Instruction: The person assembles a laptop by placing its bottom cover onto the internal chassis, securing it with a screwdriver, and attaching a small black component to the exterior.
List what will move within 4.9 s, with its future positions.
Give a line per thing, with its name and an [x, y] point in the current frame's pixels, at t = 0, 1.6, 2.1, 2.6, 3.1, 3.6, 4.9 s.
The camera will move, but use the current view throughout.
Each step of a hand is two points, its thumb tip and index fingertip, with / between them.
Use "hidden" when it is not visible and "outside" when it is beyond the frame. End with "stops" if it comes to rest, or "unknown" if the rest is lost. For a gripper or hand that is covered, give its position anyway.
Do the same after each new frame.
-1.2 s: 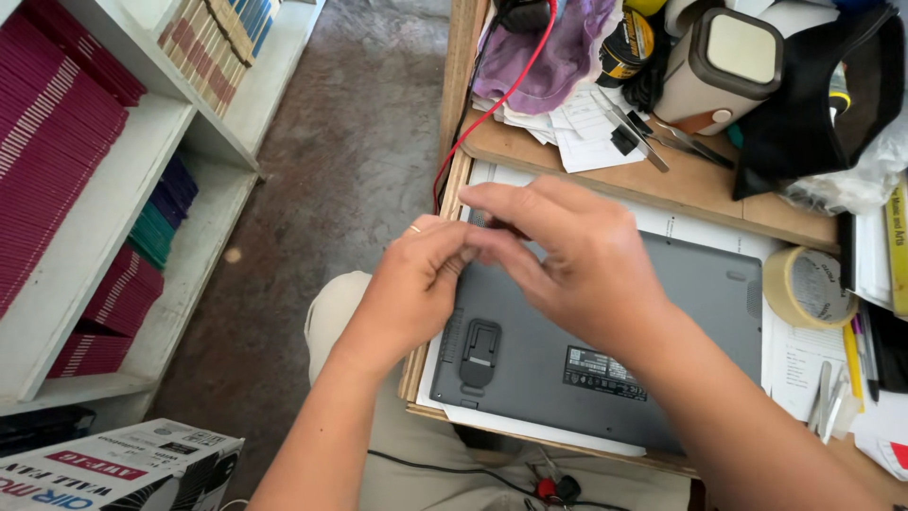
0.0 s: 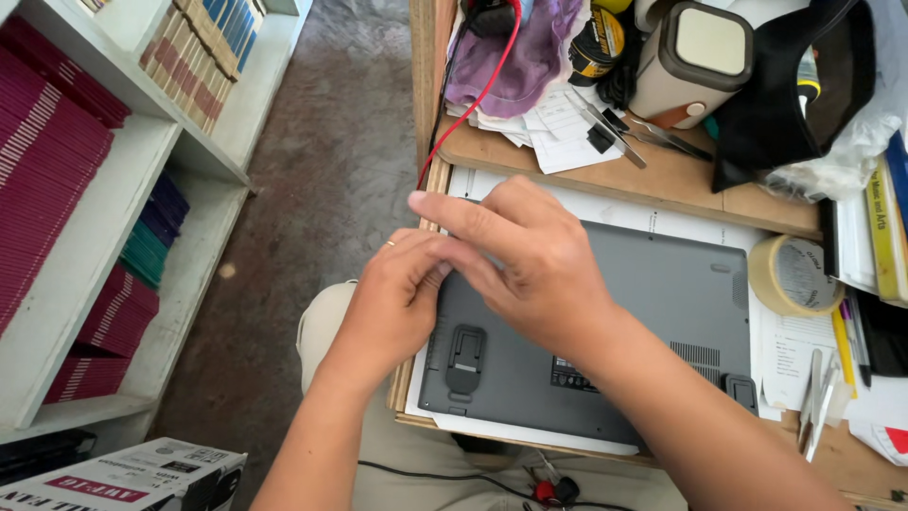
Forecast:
small black-handled screwdriver: hidden outside outside outside [787, 321] [761, 312] [882, 299]
right hand: [440, 241]/[421, 201] outside outside outside [784, 333]/[779, 338] [760, 323]/[787, 341] [892, 293]/outside

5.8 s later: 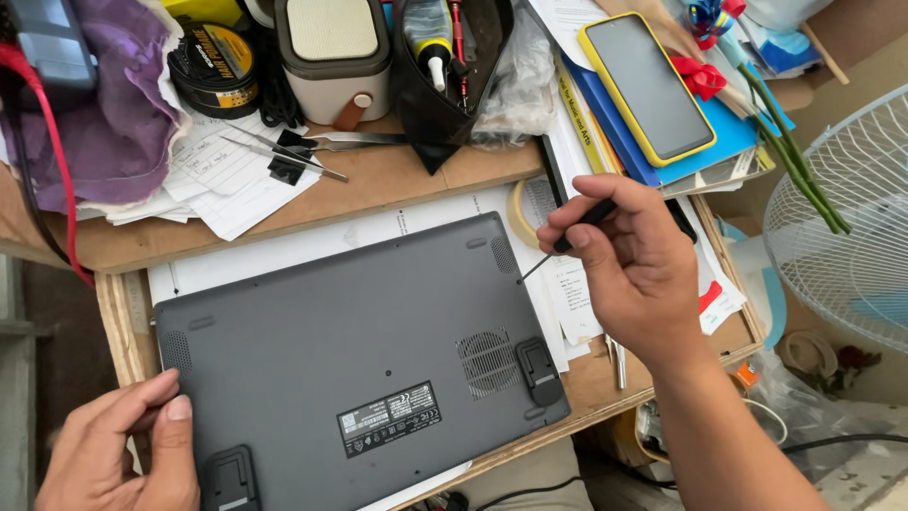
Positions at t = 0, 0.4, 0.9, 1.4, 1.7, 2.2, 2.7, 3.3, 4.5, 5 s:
small black-handled screwdriver: [569, 238] [568, 241] [562, 264] [562, 253] [566, 257] [562, 255] [555, 258] [547, 263] [780, 362] [747, 341]
left hand: [173, 400]/[167, 372] [174, 397]/[167, 372] [434, 319]/[435, 292] [539, 280]/[545, 274] [545, 283]/[540, 262] [530, 272]/[552, 278] [283, 323]/[295, 290] [125, 444]/[146, 411] unknown
right hand: [580, 229]/[581, 187] [550, 245]/[567, 202] [552, 254]/[554, 216] [576, 250]/[557, 208] [562, 260]/[553, 207] [561, 253]/[556, 213] [560, 258]/[559, 201] [548, 261]/[548, 223] [750, 352]/[740, 354] [745, 357]/[756, 376]

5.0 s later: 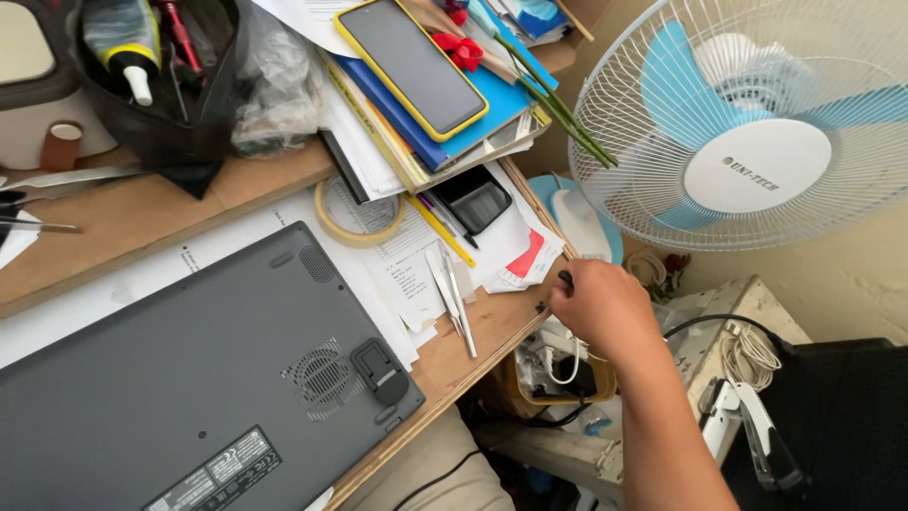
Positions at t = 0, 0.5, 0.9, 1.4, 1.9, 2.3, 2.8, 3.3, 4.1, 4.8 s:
small black-handled screwdriver: [566, 280] [516, 322] outside outside [335, 445] [223, 502] [234, 483] [230, 504] outside [497, 363]
right hand: [568, 294]/[580, 308] [481, 327]/[481, 331] [266, 510]/[254, 508] outside [363, 470]/[271, 449] outside/[190, 460] [247, 496]/[206, 447] outside/[204, 474] outside outside

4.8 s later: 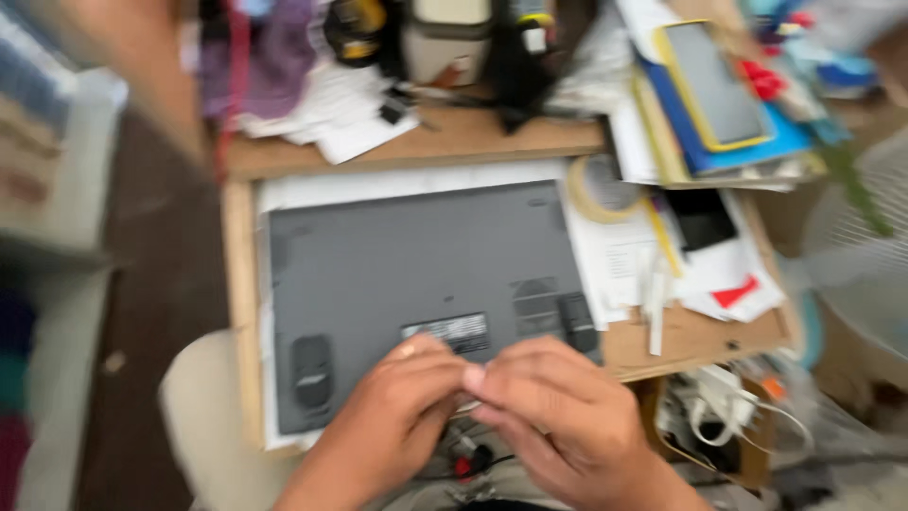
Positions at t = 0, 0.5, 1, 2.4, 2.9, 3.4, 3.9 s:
small black-handled screwdriver: [712, 370] [822, 356] [754, 352] [724, 334] [731, 332] [708, 331] [634, 374]
left hand: [469, 388]/[480, 389] [413, 429]/[432, 390] unknown
right hand: [491, 407]/[483, 380] [786, 346]/[776, 339] [735, 345]/[740, 351] [701, 321]/[692, 310] [706, 319]/[701, 313] [688, 320]/[682, 316] [616, 358]/[613, 355]

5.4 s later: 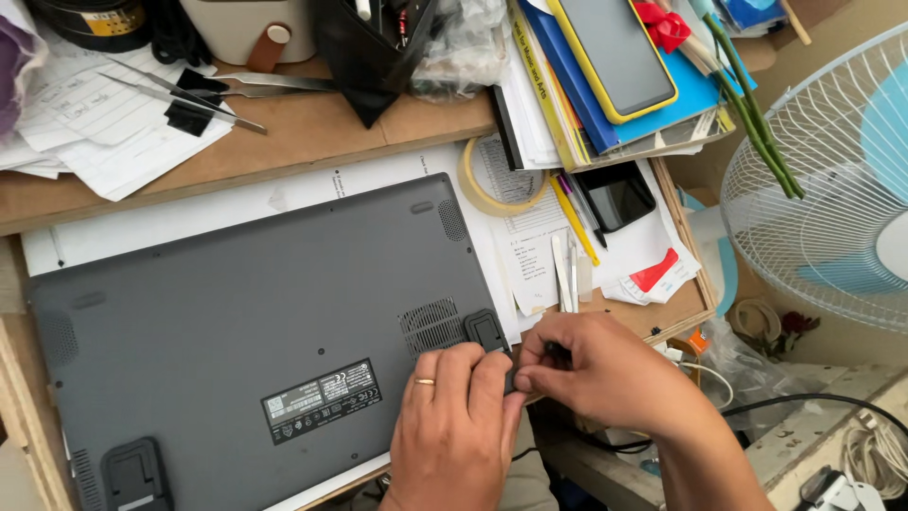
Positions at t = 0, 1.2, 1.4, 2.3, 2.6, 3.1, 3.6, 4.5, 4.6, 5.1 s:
small black-handled screwdriver: [558, 352] [633, 360] [608, 360] [569, 394] [561, 392] [574, 392] [564, 404] [634, 345] [639, 341] [662, 321]
left hand: [522, 384]/[501, 362] [498, 384]/[531, 358] [500, 387]/[533, 363] [528, 384]/[512, 346] [529, 385]/[511, 348] [542, 381]/[552, 387] [546, 395]/[548, 382] [514, 398]/[547, 399] [513, 395]/[553, 392] [511, 390]/[541, 362]
right hand: [523, 378]/[531, 380] [641, 364]/[671, 343] [617, 363]/[636, 340] [573, 418]/[584, 371] [568, 406]/[576, 372] [598, 410]/[591, 372] [558, 420]/[584, 387] [571, 418]/[579, 399] [571, 414]/[581, 401] [638, 315]/[630, 304]

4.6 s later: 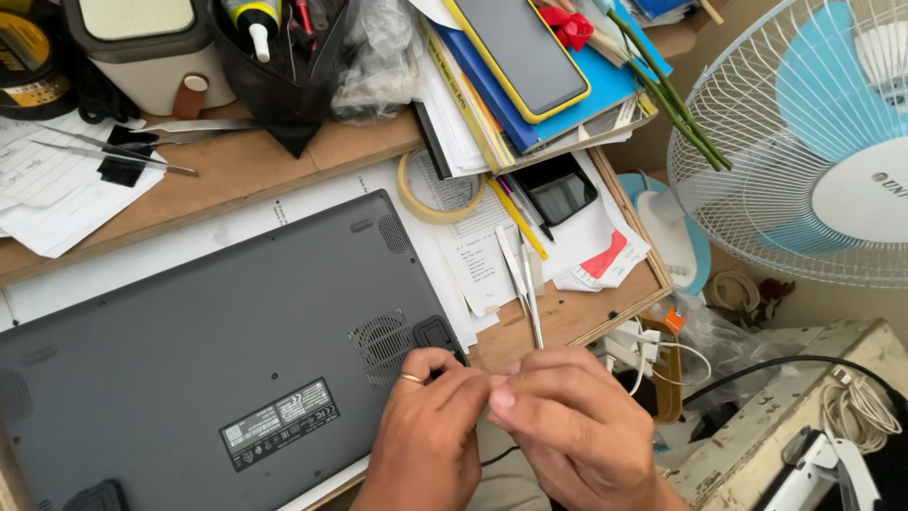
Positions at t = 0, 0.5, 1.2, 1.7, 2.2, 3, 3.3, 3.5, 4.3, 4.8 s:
small black-handled screwdriver: [581, 328] [609, 306] [474, 385] [297, 461] outside outside outside outside outside outside
left hand: [459, 397]/[498, 388] [441, 392]/[470, 361] [385, 397]/[404, 397] [190, 456]/[220, 476] [70, 504]/outside outside outside outside outside outside
right hand: [502, 407]/[503, 393] [586, 304]/[579, 294] [433, 379]/[425, 379] [176, 481]/[171, 482] outside outside outside outside outside outside

